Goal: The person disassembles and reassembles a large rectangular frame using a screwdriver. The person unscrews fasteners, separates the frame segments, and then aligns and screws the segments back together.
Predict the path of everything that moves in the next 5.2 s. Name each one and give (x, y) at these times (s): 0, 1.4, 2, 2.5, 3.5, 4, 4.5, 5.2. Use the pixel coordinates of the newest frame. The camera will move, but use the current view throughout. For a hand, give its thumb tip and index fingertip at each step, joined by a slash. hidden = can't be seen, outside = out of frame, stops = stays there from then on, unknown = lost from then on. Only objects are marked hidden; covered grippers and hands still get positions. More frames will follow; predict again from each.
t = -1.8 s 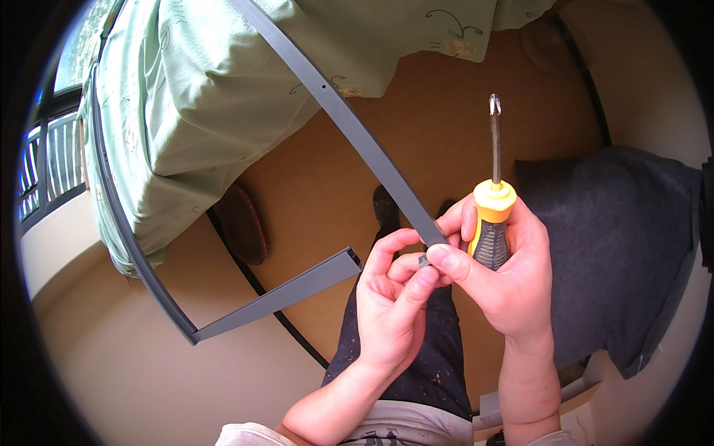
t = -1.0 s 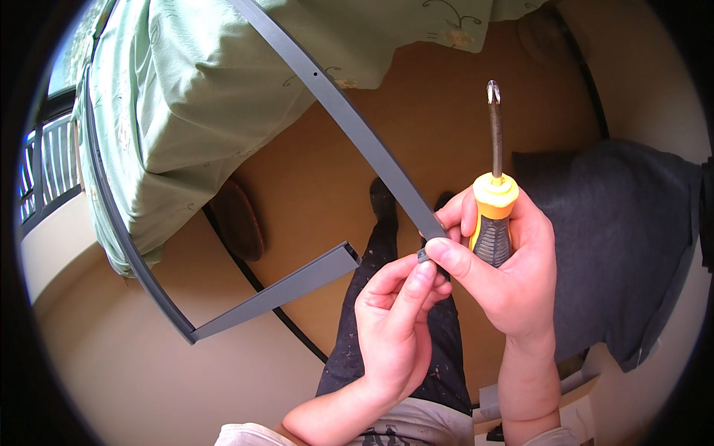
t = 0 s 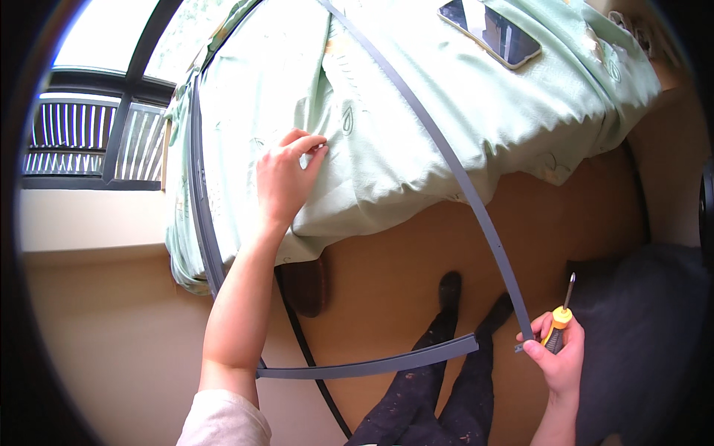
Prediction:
gray rectangular metal frame: (430, 125) (479, 135) (503, 213) (423, 238) (411, 241) (420, 238) (430, 170) (425, 97)
yellow and black screwdriver: (561, 318) (560, 316) (562, 330) (556, 342) (551, 359) (537, 329) (534, 317) (403, 94)
small metal screw: (324, 145) (338, 164) stops
left hand: (322, 149)/(321, 143) (462, 354)/(468, 333) (472, 377)/(484, 354) (446, 388)/(459, 366) (446, 386)/(459, 362) (458, 374)/(474, 360) (490, 356)/(499, 343) (506, 355)/(516, 331)
right hand: (530, 342)/(548, 332) (529, 352)/(546, 337) (520, 363)/(539, 348) (515, 367)/(527, 344) (504, 378)/(528, 354) (504, 367)/(521, 353) (503, 354)/(521, 339) (413, 115)/(404, 97)

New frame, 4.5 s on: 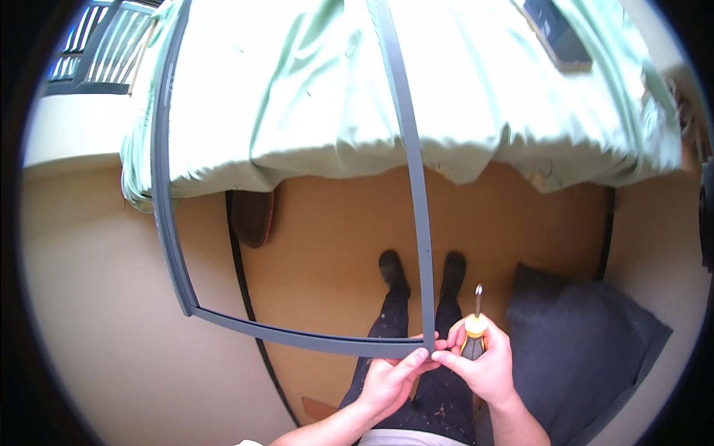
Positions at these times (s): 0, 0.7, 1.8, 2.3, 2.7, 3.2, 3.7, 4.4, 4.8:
gray rectangular metal frame: (408, 128) (431, 52) (392, 20) stops
yellow and black screwdriver: (475, 327) (410, 33) (422, 43) (422, 43) (444, 26) hidden hidden hidden outside
small metal screw: (309, 94) (309, 94) hidden hidden hidden hidden outside outside outside
left hand: (420, 350)/(432, 336) (436, 354)/(452, 330) (298, 253)/(311, 239) (297, 279)/(302, 276) (245, 362)/(251, 357) unknown
right hand: (434, 354)/(456, 343) (413, 61)/(409, 37) (308, 261)/(294, 254) (454, 102)/(467, 62) (492, 67)/(492, 39) unknown

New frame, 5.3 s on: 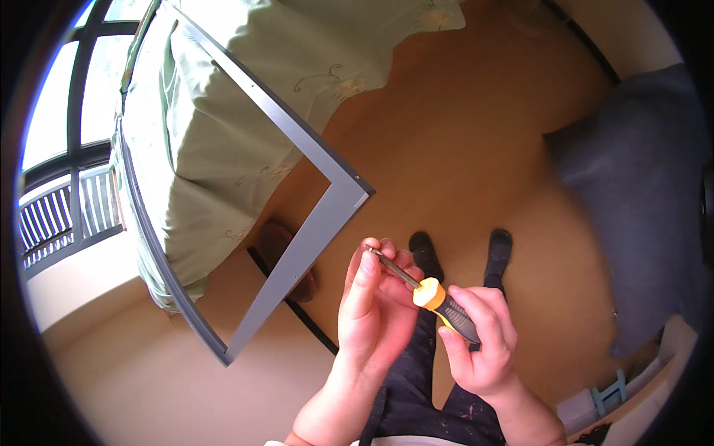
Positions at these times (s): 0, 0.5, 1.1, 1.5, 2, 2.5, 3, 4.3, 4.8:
gray rectangular metal frame: (251, 89) (251, 89) (251, 89) (255, 91) (261, 87) (262, 79) stops
yellow and black screwdriver: (430, 294) (428, 291) (425, 287) (424, 286) (430, 281) (430, 276) (429, 277) (416, 272) (417, 275)
small metal screw: (369, 249) (363, 227) (366, 233) (365, 227) (367, 222) (372, 219) (378, 218) hidden hidden
left hand: (359, 254)/(373, 241) (357, 237)/(373, 224) (391, 302)/(378, 286) (337, 235)/(327, 192) (346, 234)/(329, 191) (355, 241)/(333, 205) (435, 288)/(443, 256) (434, 274)/(443, 270) (435, 286)/(443, 273)

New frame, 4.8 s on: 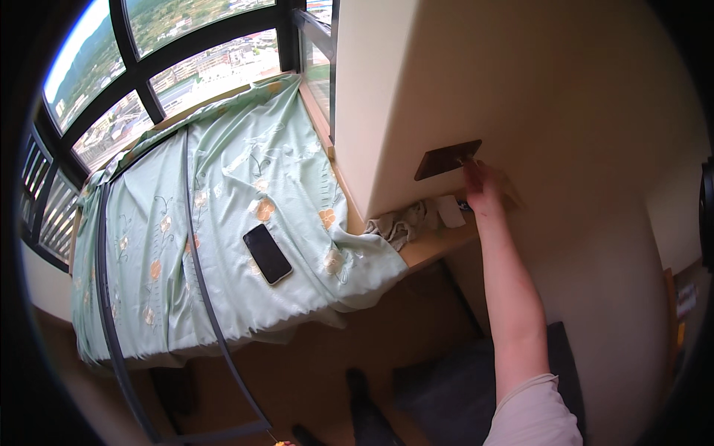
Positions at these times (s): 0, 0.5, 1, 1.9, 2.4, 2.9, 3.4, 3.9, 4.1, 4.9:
gray rectangular metal frame: (200, 279) (200, 279) (200, 279) (200, 279) (200, 279) (219, 303) (221, 311) (223, 318) (224, 323) (231, 344)
left hand: outside/(292, 444) (285, 445)/(288, 442) (292, 445)/(295, 441) (286, 442)/(292, 435) (283, 442)/(285, 435) (263, 429)/(258, 416) (263, 427)/(260, 416) (260, 425)/(258, 413) (259, 425)/(270, 416) (260, 426)/(270, 416)
right hand: (484, 164)/(478, 161) (484, 157)/(479, 155) (477, 161)/(478, 163) outside outside outside outside outside outside outside

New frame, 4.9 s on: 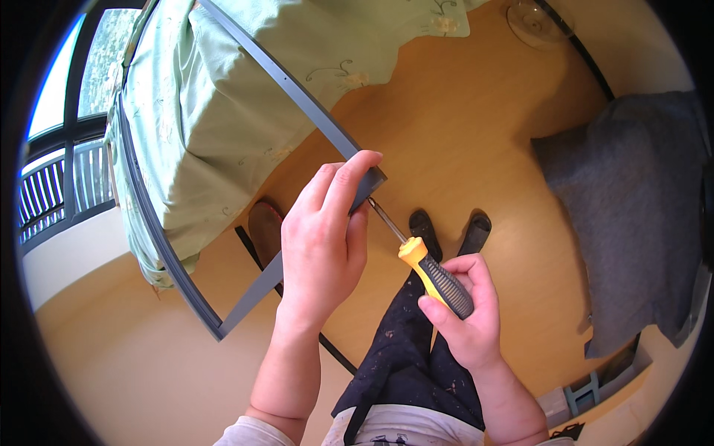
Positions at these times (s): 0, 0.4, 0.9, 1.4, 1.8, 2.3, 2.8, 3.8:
gray rectangular metal frame: (282, 80) (286, 81) (282, 80) (282, 80) (284, 77) (284, 80) (281, 72) (198, 23)
yellow and black screwdriver: (414, 252) (418, 247) (416, 248) (414, 247) (413, 242) (419, 242) (437, 245) hidden
left hand: (353, 211)/(372, 159) (351, 210)/(370, 161) (371, 273)/(351, 247) (413, 263)/(419, 245) (355, 208)/(345, 158) (358, 206)/(347, 160) (364, 218)/(341, 156) (367, 205)/(383, 208)
right hand: (424, 298)/(438, 268) (436, 273)/(457, 263) (449, 255)/(426, 268) (426, 285)/(442, 252) (428, 277)/(442, 250) (440, 269)/(438, 250) (470, 268)/(439, 263) outside

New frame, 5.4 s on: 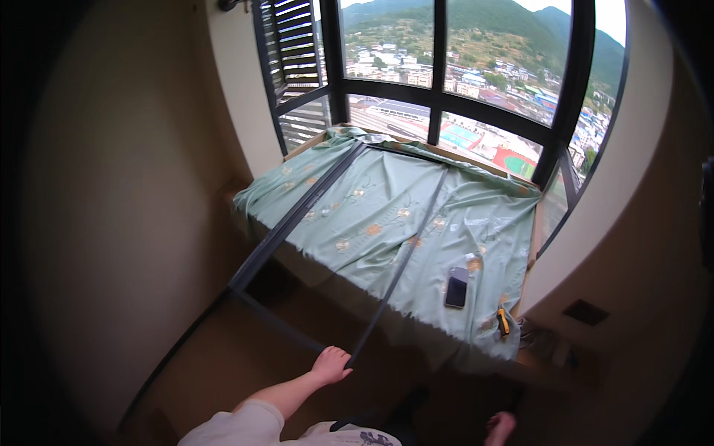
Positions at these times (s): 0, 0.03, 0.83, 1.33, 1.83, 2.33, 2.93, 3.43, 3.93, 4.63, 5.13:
gray rectangular metal frame: (411, 250) (414, 246) (423, 241) (427, 227) (420, 229) (404, 231) (370, 247) (391, 259) (382, 245) (384, 235) (385, 223)
left hand: (348, 370)/(346, 357) (348, 369)/(348, 356) (239, 289)/(232, 279) (278, 259)/(278, 263) (275, 254)/(275, 255) (264, 248)/(264, 248) (255, 220)/(249, 223) (249, 231)/(248, 230) (277, 321)/(283, 324) (289, 323)/(292, 322) (293, 327)/(297, 327)
right hand: (516, 408)/(514, 407) (497, 415)/(495, 414) (391, 332)/(393, 332) (401, 315)/(396, 323) (394, 314)/(389, 324) (361, 322)/(354, 330) (290, 319)/(289, 321) (299, 327)/(298, 329) (340, 299)/(339, 305) (341, 185)/(331, 172) (338, 186)/(328, 177)

